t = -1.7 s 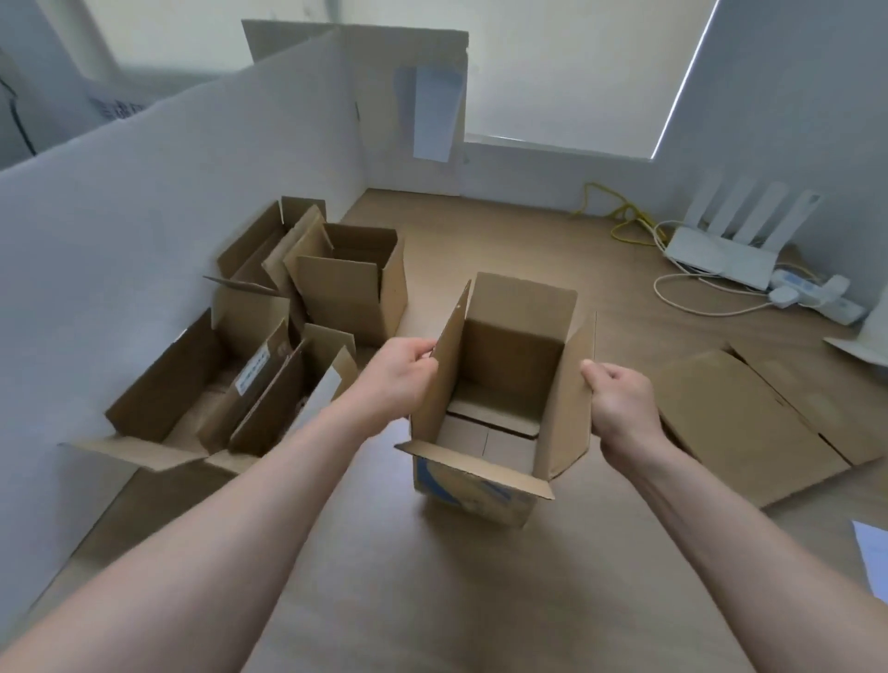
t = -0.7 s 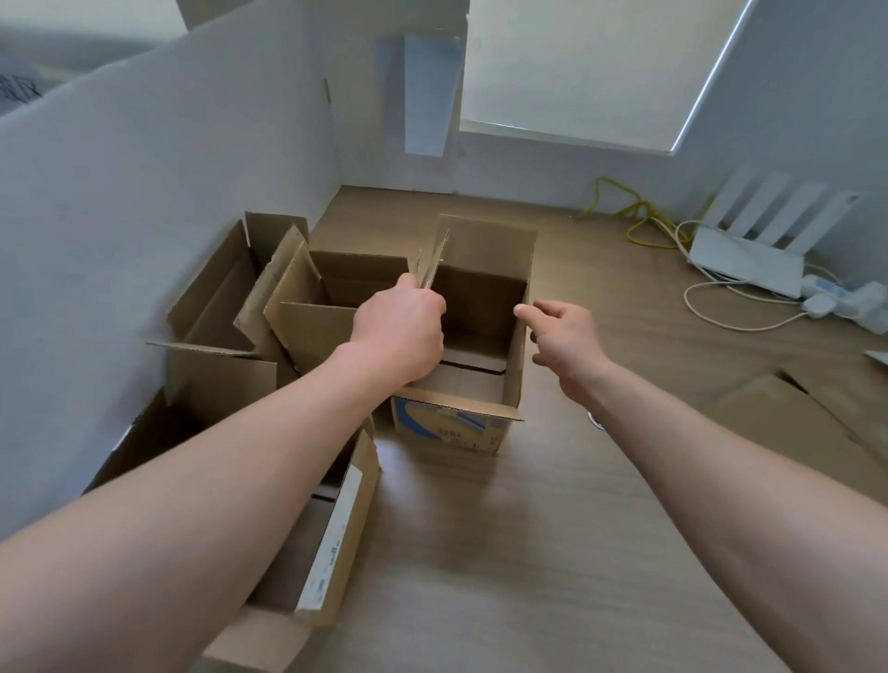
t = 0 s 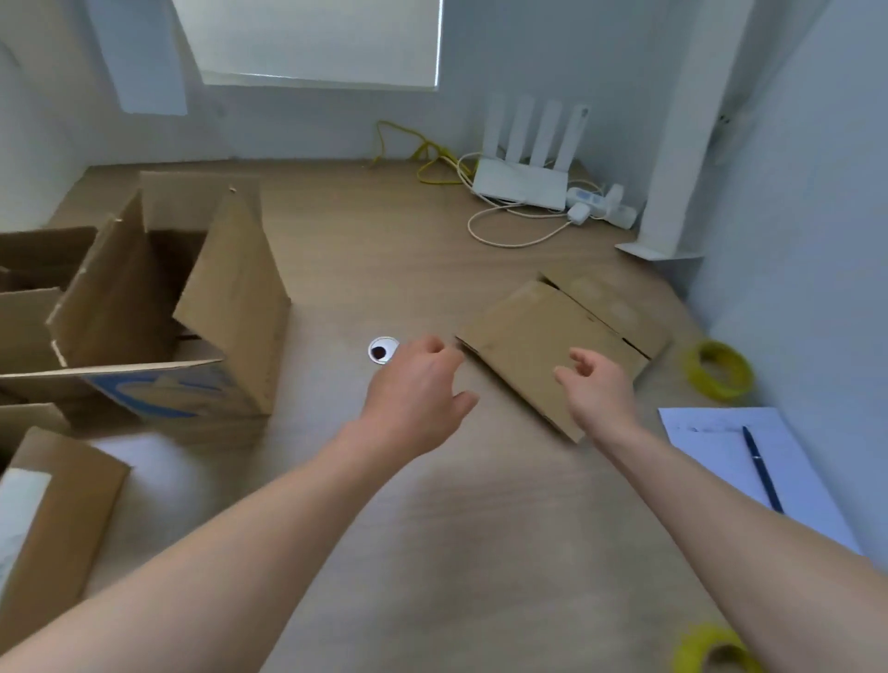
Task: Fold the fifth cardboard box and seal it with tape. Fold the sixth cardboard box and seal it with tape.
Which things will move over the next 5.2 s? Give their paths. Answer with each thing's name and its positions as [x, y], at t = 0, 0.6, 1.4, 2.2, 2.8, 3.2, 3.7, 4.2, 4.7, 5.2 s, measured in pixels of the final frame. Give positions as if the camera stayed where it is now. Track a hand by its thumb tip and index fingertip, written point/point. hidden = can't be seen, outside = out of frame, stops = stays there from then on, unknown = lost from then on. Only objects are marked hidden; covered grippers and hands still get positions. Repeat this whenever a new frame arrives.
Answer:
plain cardboard box with shipping label: [558, 344] [556, 345] [562, 345] [524, 598] outside [506, 642] [515, 664] [541, 666] [548, 659] [555, 665]
left hand: [473, 387]/[454, 359] [612, 441]/[563, 407] [564, 413]/[550, 407] [412, 542]/[407, 523] outside outside/[332, 573] outside outside [463, 672]/outside outside/[557, 616]
right hand: [556, 368]/[569, 351] [675, 361]/[657, 314] [658, 354]/[653, 329] [709, 578]/[704, 564] outside [621, 650]/[647, 544] outside/[619, 592] [659, 672]/[641, 584] [653, 672]/[641, 582] outside/[660, 592]

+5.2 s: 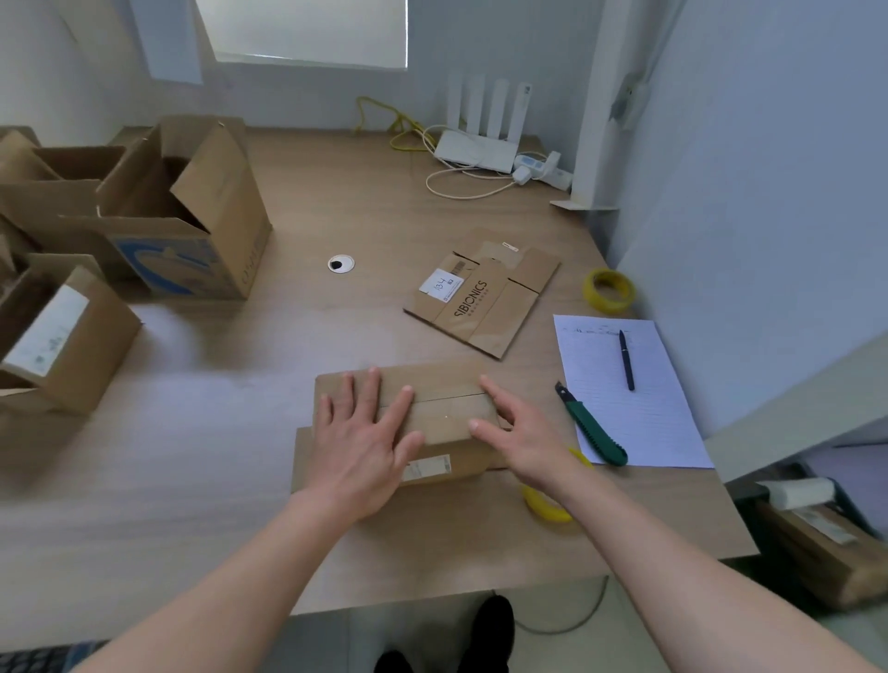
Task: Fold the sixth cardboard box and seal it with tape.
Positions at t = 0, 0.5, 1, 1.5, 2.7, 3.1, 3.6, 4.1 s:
plain cardboard box with shipping label: [405, 423] [403, 425] [407, 429] [410, 441] [401, 428] stops
yellow tape roll: [552, 493] [556, 483] [475, 389] [451, 400] [449, 397] [440, 396] [436, 397] [429, 399]
left hand: [418, 429]/[405, 386] [411, 425]/[406, 383] [408, 427]/[409, 388] [399, 366]/[410, 352] [394, 363]/[401, 363] [389, 362]/[394, 370] [382, 383]/[384, 371] [370, 387]/[377, 374]
right hand: [470, 423]/[479, 378] [571, 519]/[561, 510] [486, 401]/[480, 409] [465, 389]/[468, 403] [439, 373]/[447, 385] [426, 377]/[440, 390] [421, 378]/[433, 392] [413, 386]/[426, 393]

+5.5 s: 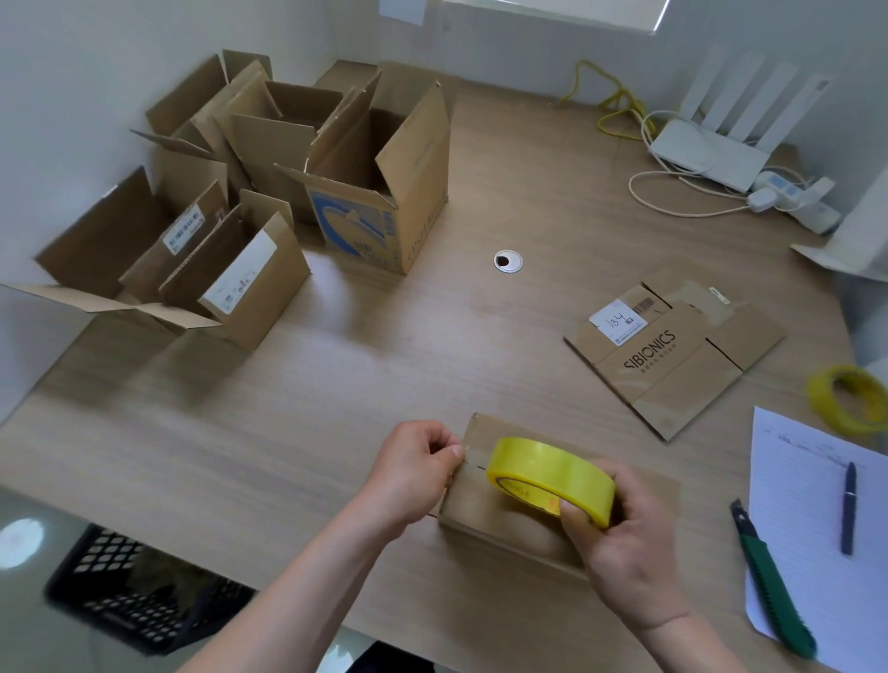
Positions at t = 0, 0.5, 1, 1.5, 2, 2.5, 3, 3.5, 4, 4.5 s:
plain cardboard box with shipping label: [548, 506] [548, 506] [548, 506] [559, 505] [560, 508] [555, 504] [552, 507] [554, 505] [528, 443] [524, 431]
yellow tape roll: [551, 480] [539, 475] [535, 474] [531, 468] [768, 575] [738, 582] [692, 577] [677, 591] [559, 593] [554, 596]
left hand: [455, 449]/[459, 461] [443, 449]/[445, 456] [435, 445]/[428, 422] [472, 428]/[476, 406] [467, 422]/[472, 405] [468, 423]/[473, 406] [656, 507]/[595, 422] [568, 484]/[521, 398] [536, 401]/[522, 376] [571, 568]/[557, 558]
right hand: [560, 507]/[572, 474] [551, 504]/[564, 472] [546, 500]/[559, 462] [544, 501]/[561, 478] [748, 569]/[738, 546] [735, 548]/[714, 553] [667, 533]/[649, 525] [662, 547]/[642, 536] [556, 551]/[555, 542] [554, 570]/[552, 536]

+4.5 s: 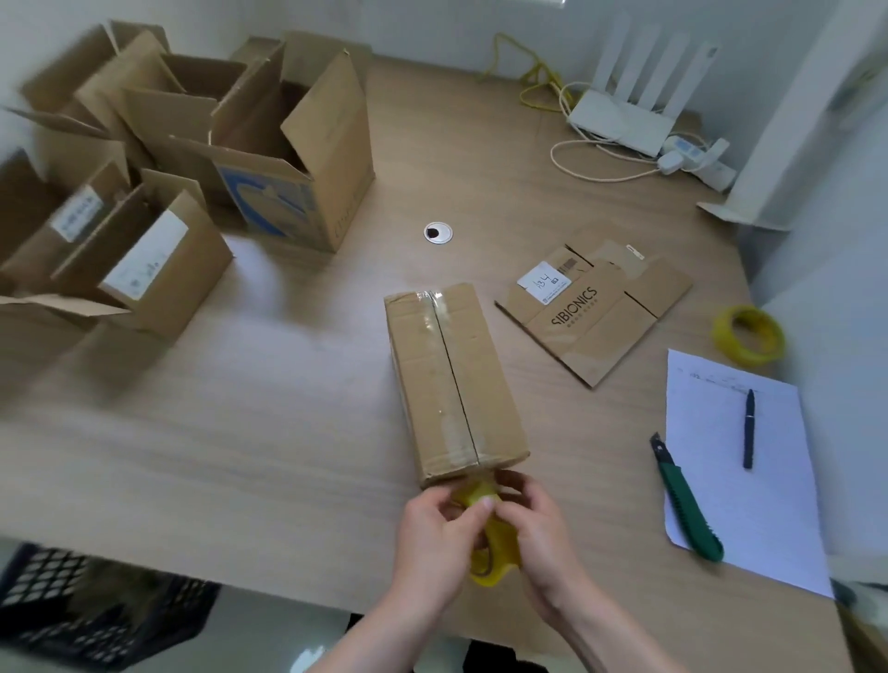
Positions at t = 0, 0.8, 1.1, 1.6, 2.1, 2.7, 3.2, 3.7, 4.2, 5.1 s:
yellow tape roll: [486, 534] [490, 540] [487, 539] [489, 548] [522, 583] [601, 586] [583, 563] [593, 564] [593, 505] [563, 422]
green utility knife: [688, 502] [663, 481] [577, 503] [543, 483] [678, 477] [694, 492] stops
left hand: [496, 503]/[487, 499] [479, 488]/[485, 489] [477, 482]/[477, 481] [480, 481]/[482, 486] [527, 529]/[531, 542] [585, 538]/[595, 529] [520, 537]/[537, 548] [557, 545]/[546, 537] [470, 515]/[483, 529] [426, 467]/[422, 462]
right hand: [487, 513]/[485, 482] [665, 508]/[648, 485] [589, 514]/[554, 485] [570, 495]/[546, 473] [702, 509]/[672, 470] [553, 548]/[545, 525] [545, 539]/[541, 550] [549, 545]/[555, 561] [587, 523]/[542, 470] [528, 452]/[521, 419]

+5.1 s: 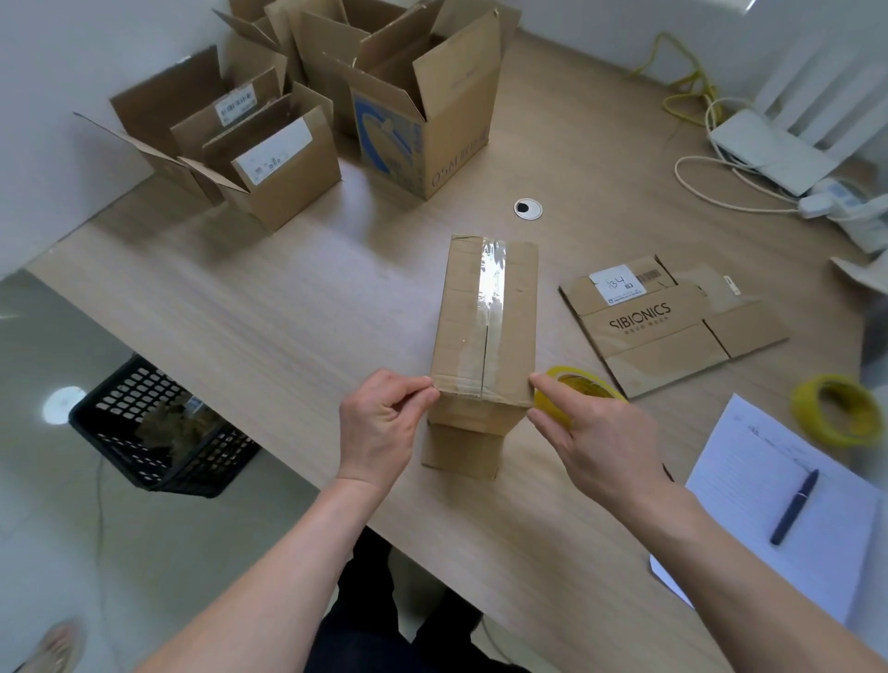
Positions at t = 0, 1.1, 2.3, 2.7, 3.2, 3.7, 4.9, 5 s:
plain cardboard box with shipping label: [486, 337] [487, 335] [491, 328] [504, 326] [517, 320] stops
yellow tape roll: [576, 397] [553, 385] [540, 388] [523, 402] [493, 432] [501, 429] [512, 428] [510, 429]
green utility knife: [698, 530] [698, 530] [698, 530] [698, 530] [698, 530] [698, 530] [701, 450] [677, 419]
left hand: [432, 388]/[430, 382] [478, 386]/[466, 341] [471, 347]/[460, 305] [446, 304]/[461, 303] [479, 366]/[477, 396] [501, 402]/[512, 394] [497, 389]/[488, 387] [494, 390]/[483, 391]
right hand: [531, 413]/[536, 380] [528, 389]/[538, 384] [516, 390]/[530, 385] [512, 392]/[514, 385] [486, 392]/[496, 365] [511, 389]/[499, 372] [695, 479]/[681, 459] [667, 448]/[654, 409]

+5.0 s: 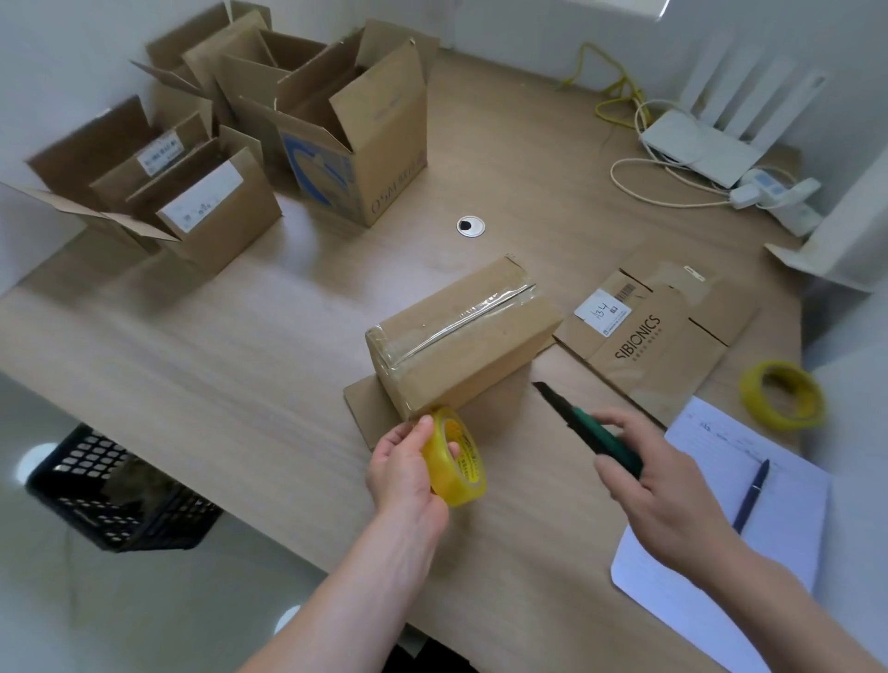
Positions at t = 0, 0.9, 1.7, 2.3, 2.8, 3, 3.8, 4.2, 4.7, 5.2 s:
plain cardboard box with shipping label: [461, 344] [461, 344] [461, 344] [461, 344] [460, 342] [466, 345] [481, 376] [446, 365] [448, 375] [445, 352]
yellow tape roll: [454, 457] [437, 458] [436, 500] [471, 492] [548, 500] [549, 511] [621, 422] [523, 417] [553, 364] [508, 373]
green utility knife: [599, 436] [448, 409] [637, 510] [649, 520] stops
left hand: [434, 419]/[423, 421] [411, 414]/[407, 414] [431, 446]/[423, 452] [473, 470]/[484, 470] [423, 407]/[438, 328] [411, 418]/[444, 355] [401, 405]/[439, 372] [361, 340]/[392, 341] [429, 356]/[448, 310] [437, 424]/[440, 371]
right hand: [600, 462]/[580, 426] [463, 409]/[434, 387] [646, 546]/[637, 519] [477, 469]/[490, 491] [506, 540]/[516, 534] [497, 565]/[507, 548] [602, 424]/[607, 438] [520, 410]/[526, 419] [531, 381]/[535, 389] [492, 396]/[498, 400]

